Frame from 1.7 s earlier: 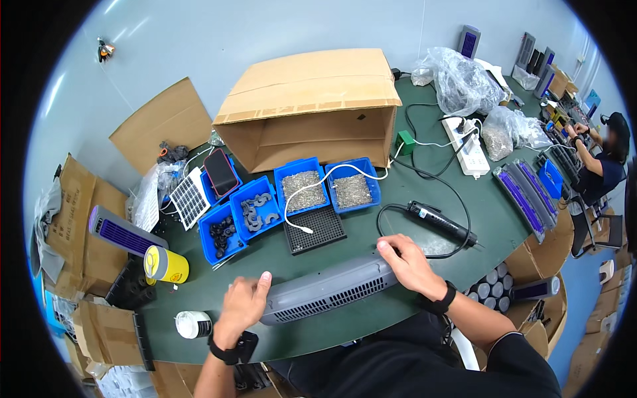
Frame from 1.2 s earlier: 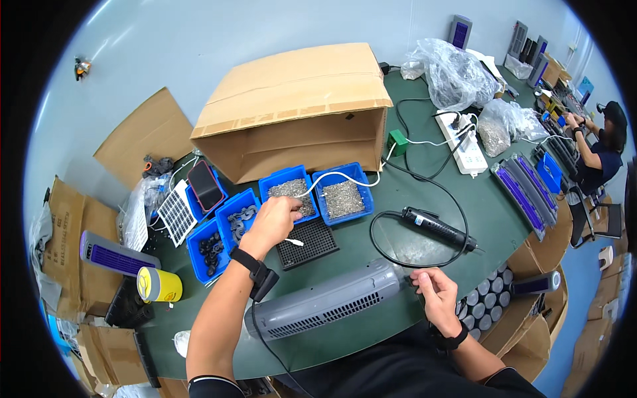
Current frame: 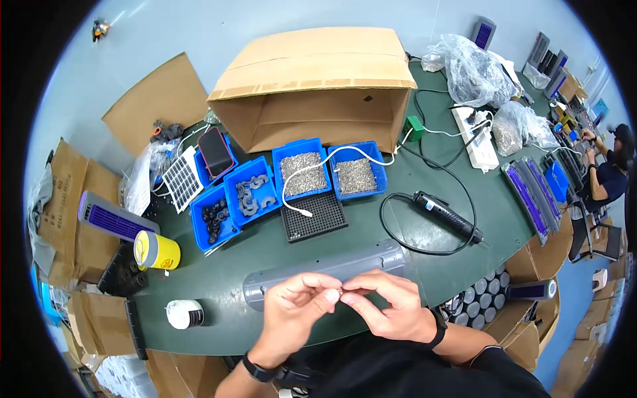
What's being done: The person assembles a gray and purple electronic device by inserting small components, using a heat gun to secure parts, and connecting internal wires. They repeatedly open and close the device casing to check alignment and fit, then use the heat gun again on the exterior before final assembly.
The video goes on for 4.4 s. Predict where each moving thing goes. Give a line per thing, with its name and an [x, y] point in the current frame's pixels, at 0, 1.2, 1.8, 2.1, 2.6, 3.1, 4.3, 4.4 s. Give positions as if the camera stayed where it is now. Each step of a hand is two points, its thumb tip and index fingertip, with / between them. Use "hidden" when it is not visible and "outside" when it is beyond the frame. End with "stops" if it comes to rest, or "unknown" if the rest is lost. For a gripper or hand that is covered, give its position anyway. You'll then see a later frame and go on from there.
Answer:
handful of small silver screws: [339, 291] [345, 321] [327, 326] [309, 324] [309, 322] [303, 327] [290, 328] [287, 325]
left hand: [333, 291]/[334, 281] [341, 319]/[342, 313] [326, 324]/[323, 316] [306, 326]/[305, 318] [305, 323]/[299, 316] [300, 326]/[293, 319] [286, 328]/[277, 324] [283, 326]/[275, 322]
right hand: [348, 296]/[350, 285] [384, 289]/[389, 285] [340, 310]/[341, 304] [339, 299]/[341, 295] [323, 322]/[323, 315] [307, 333]/[307, 326] [296, 332]/[297, 326] [295, 329]/[296, 323]

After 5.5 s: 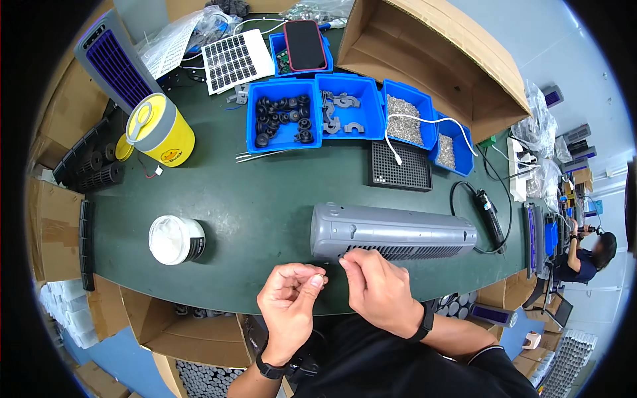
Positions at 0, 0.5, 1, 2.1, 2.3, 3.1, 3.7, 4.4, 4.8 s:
gray and purple vented device: [395, 233] [395, 233] [395, 233] [394, 230] [396, 225] [398, 220] [412, 238] stops
handful of small silver screws: [323, 278] [309, 276] [314, 276] hidden hidden hidden hidden hidden hidden
left hand: [319, 277]/[309, 270] [304, 276]/[296, 270] [310, 275]/[303, 272] [329, 272]/[313, 235] [330, 272]/[316, 235] [314, 268]/[301, 239] [340, 210]/[343, 181] [320, 219]/[343, 207] [312, 221]/[333, 211]
right hand: [346, 263]/[352, 259] [366, 274]/[369, 268] [359, 272]/[365, 271] [348, 262]/[349, 252] [355, 259]/[351, 244] [376, 248]/[386, 195] [417, 252]/[426, 226] [439, 234]/[448, 221] [437, 233]/[446, 220]

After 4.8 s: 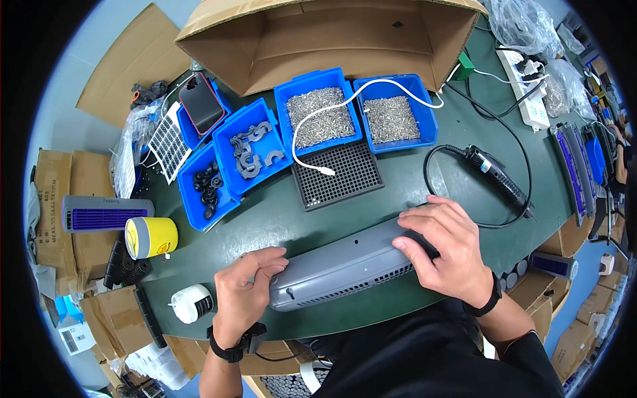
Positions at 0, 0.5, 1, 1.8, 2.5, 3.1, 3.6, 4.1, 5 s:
gray and purple vented device: [353, 264] [362, 263] [373, 262] [373, 262] [388, 251] [421, 263] [392, 271] [437, 256] [438, 263]
black corded electric screwdriver: [499, 178] [499, 178] [499, 178] [499, 178] [499, 178] [499, 178] [544, 193] [567, 225] [523, 211]
left hand: [265, 267]/[278, 253] [309, 253]/[303, 222] [357, 205]/[350, 171] [330, 187]/[332, 165] [349, 240]/[347, 215] [341, 251]/[351, 229] [338, 294]/[322, 238] [378, 268]/[356, 218] [379, 269]/[358, 220]
right hand: [399, 241]/[406, 224] [387, 248]/[391, 230] [389, 204]/[386, 201] [442, 209]/[438, 211] [467, 199]/[466, 201] [526, 223]/[533, 200] [547, 227]/[530, 208] [555, 217]/[557, 196] [485, 218]/[504, 205]

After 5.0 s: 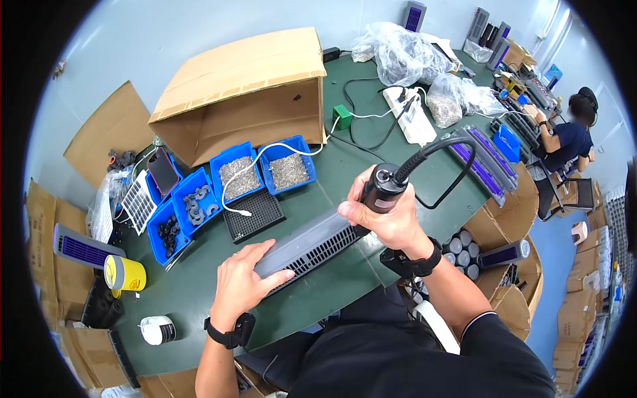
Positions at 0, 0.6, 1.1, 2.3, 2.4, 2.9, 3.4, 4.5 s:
gray and purple vented device: [311, 247] [310, 251] [300, 262] [320, 241] [320, 241] [319, 234] [310, 246] [289, 277]
black corded electric screwdriver: [377, 197] [381, 226] [336, 223] [277, 300] [283, 306] [256, 299] [224, 238] [248, 224]
left hand: [291, 277]/[271, 243] [303, 272]/[280, 241] [294, 281]/[273, 252] [272, 267]/[274, 255] [275, 265]/[276, 253] [270, 265]/[263, 247] [299, 284]/[251, 256] [278, 309]/[225, 274]
right hand: [339, 209]/[354, 197] [342, 244]/[348, 220] [291, 246]/[312, 233] [241, 316]/[253, 292] [255, 322]/[261, 296] [247, 316]/[256, 285] [217, 248]/[231, 229] [249, 224]/[267, 203]

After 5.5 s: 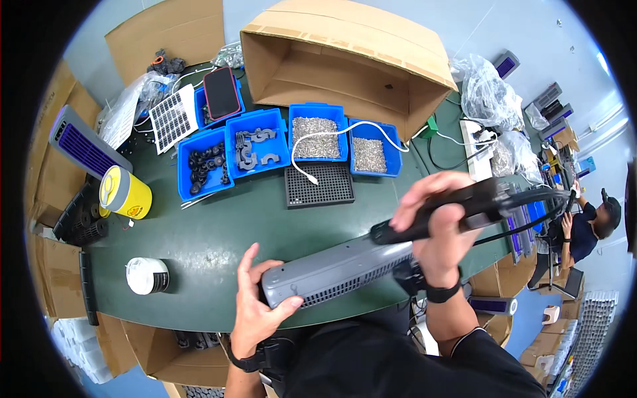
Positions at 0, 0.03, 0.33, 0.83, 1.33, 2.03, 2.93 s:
gray and purple vented device: [345, 267] [342, 270] [339, 269] [339, 269] [338, 270] [345, 295] [335, 273]
black corded electric screwdriver: [440, 212] [452, 208] [461, 201] [445, 202] [445, 200] [441, 194] [450, 214]
left hand: [304, 299]/[254, 244] [299, 301]/[249, 246] [287, 307]/[236, 251] [288, 311]/[241, 255] [288, 312]/[240, 255] [282, 335]/[264, 306] [231, 275]/[260, 274]
right hand: [428, 211]/[431, 183] [449, 206]/[445, 179] [455, 185]/[453, 175] [421, 193]/[437, 184] [431, 191]/[439, 184] [438, 209]/[445, 189] [405, 252]/[400, 224]

